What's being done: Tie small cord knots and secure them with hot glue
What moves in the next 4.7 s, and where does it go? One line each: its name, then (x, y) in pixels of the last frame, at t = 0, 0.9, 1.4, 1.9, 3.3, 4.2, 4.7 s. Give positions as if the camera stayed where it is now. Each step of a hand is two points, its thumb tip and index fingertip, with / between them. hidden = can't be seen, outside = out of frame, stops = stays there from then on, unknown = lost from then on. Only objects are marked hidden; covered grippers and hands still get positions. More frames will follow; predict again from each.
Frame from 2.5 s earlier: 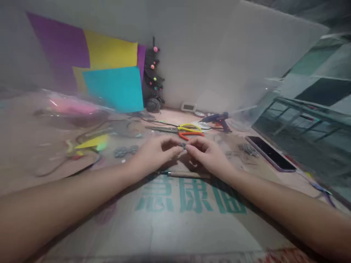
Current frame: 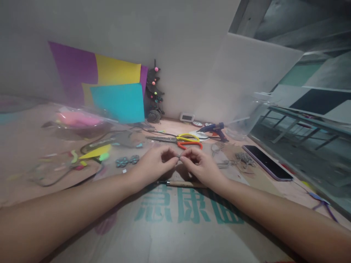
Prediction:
right hand: (180, 158)/(182, 161) (180, 156)/(183, 158) (184, 152)/(181, 151) (183, 155)/(183, 159) (182, 156)/(181, 159) (182, 154)/(181, 156) (182, 154)/(184, 158)

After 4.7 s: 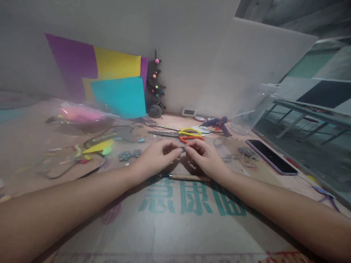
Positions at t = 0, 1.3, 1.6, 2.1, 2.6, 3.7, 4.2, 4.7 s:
left hand: (181, 150)/(180, 156) (179, 146)/(177, 150) (179, 147)/(177, 150) (180, 148)/(178, 152) (182, 151)/(182, 153) (181, 146)/(182, 155) (178, 147)/(178, 149) (177, 152)/(180, 151)
right hand: (184, 148)/(186, 152) (189, 144)/(191, 134) (188, 147)/(188, 147) (184, 151)/(187, 153) (186, 147)/(188, 153) (186, 148)/(186, 150) stops

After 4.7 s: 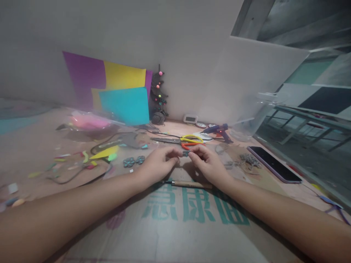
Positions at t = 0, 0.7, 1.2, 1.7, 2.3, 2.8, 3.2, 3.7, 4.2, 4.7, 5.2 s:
gray-green cord with small knot: (185, 153) (186, 154) (184, 156) (184, 155) (185, 156) (184, 154) (183, 153) (185, 158) (184, 157) (182, 151) (178, 145)
blue hot glue gun: (218, 129) (218, 129) (218, 129) (218, 130) (218, 136) (240, 115) (209, 141) (204, 144) (205, 146) (209, 149) (209, 147)
left hand: (179, 158)/(182, 158) (184, 155)/(182, 160) (182, 156)/(179, 161) (182, 156)/(179, 159) (182, 155)/(179, 159) (182, 156)/(179, 158) (182, 156)/(179, 157) (183, 162)/(184, 161) (180, 157)/(181, 161) (180, 153)/(178, 155) (177, 149)/(175, 150)
right hand: (189, 153)/(188, 156) (188, 154)/(187, 156) (199, 145)/(198, 146) (226, 135)/(227, 134) (218, 140)/(220, 138) (227, 122)/(225, 130) (196, 146)/(192, 151) (190, 154)/(189, 149) (192, 153)/(190, 151) (195, 153)/(190, 157) (200, 151)/(201, 151)

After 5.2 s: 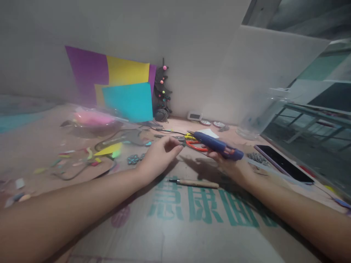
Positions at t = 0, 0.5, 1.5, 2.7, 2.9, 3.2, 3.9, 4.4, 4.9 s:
blue hot glue gun: (216, 145) (212, 153) stops
right hand: (206, 150)/(207, 150) (203, 159)/(208, 159) (200, 158)/(206, 159) (201, 158)/(205, 159) (202, 159)/(206, 157) (202, 158)/(206, 157) stops

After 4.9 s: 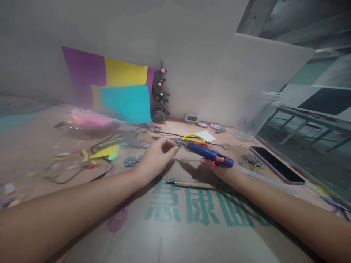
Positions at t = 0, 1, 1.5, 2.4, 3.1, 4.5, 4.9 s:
gray-green cord with small knot: (179, 143) (178, 143) (178, 143) (181, 149) stops
blue hot glue gun: (208, 154) (207, 156) (207, 155) (223, 119) (206, 123) stops
right hand: (200, 157)/(205, 159) (199, 159)/(203, 159) (200, 158)/(203, 159) (219, 124)/(219, 125) (203, 124)/(203, 129) (192, 154)/(193, 143) (190, 154)/(190, 150)

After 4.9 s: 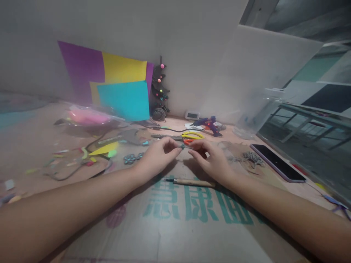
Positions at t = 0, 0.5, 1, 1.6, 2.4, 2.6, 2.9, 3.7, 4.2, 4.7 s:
left hand: (182, 149)/(179, 150) (182, 150)/(179, 151) (183, 152)/(180, 153) (182, 151)/(179, 153) (184, 153)/(181, 155) stops
right hand: (190, 152)/(189, 147) (190, 152)/(190, 149) (191, 152)/(190, 155) (190, 152)/(190, 151) (190, 151)/(189, 153) (189, 151)/(189, 153) (190, 150)/(188, 153) (191, 153)/(188, 149) (190, 152)/(190, 156) (189, 152)/(188, 156)

